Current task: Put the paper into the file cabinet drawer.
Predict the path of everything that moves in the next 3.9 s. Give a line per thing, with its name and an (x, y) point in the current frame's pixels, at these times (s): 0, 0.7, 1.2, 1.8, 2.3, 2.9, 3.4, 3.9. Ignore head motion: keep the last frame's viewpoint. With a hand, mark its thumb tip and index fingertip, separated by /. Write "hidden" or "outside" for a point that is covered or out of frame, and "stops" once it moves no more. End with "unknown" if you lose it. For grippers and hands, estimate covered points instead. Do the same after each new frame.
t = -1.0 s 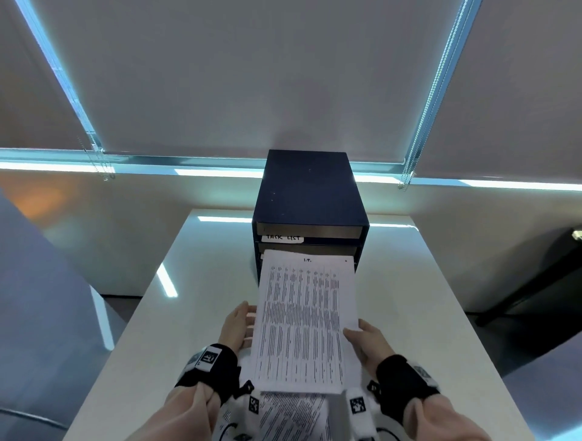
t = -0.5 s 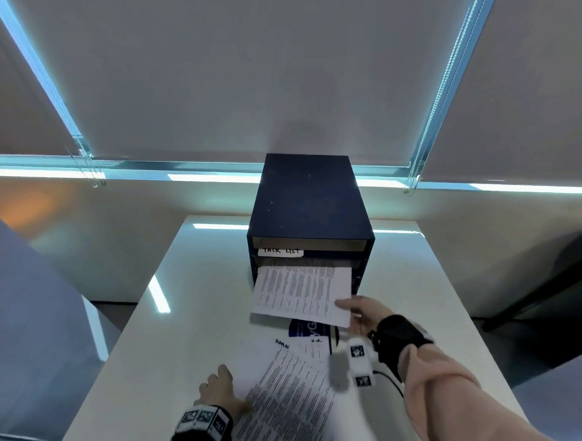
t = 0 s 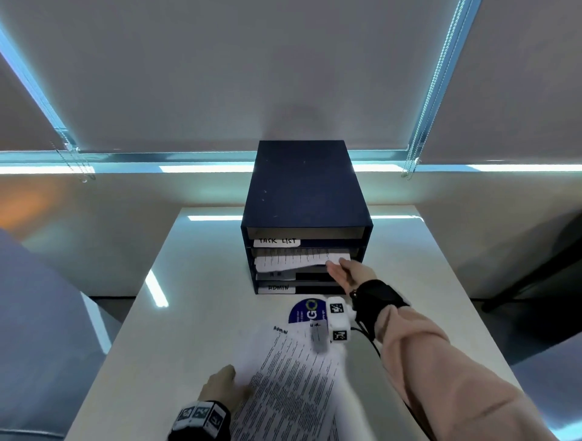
printed paper sheet marked Admin: (289, 386) (286, 355) (292, 363) (314, 319) (297, 297) hidden hidden hidden
printed paper sheet marked H.R.: (304, 331) (304, 331) (304, 331) (304, 331) (304, 331) (276, 347) (287, 336) (294, 346)
left hand: (253, 386)/(235, 384) (236, 364)/(241, 354) (245, 374)/(250, 363) (271, 394)/(233, 365) (264, 390)/(248, 377) (244, 362)/(244, 343) (247, 339)/(248, 323) (251, 344)/(253, 330)
right hand: (339, 263)/(339, 262) (348, 297)/(347, 292) (331, 392)/(326, 384) (351, 343)/(346, 341) (328, 318)/(335, 323) (333, 290)/(329, 285) (327, 338)/(326, 336) (336, 363)/(328, 360)

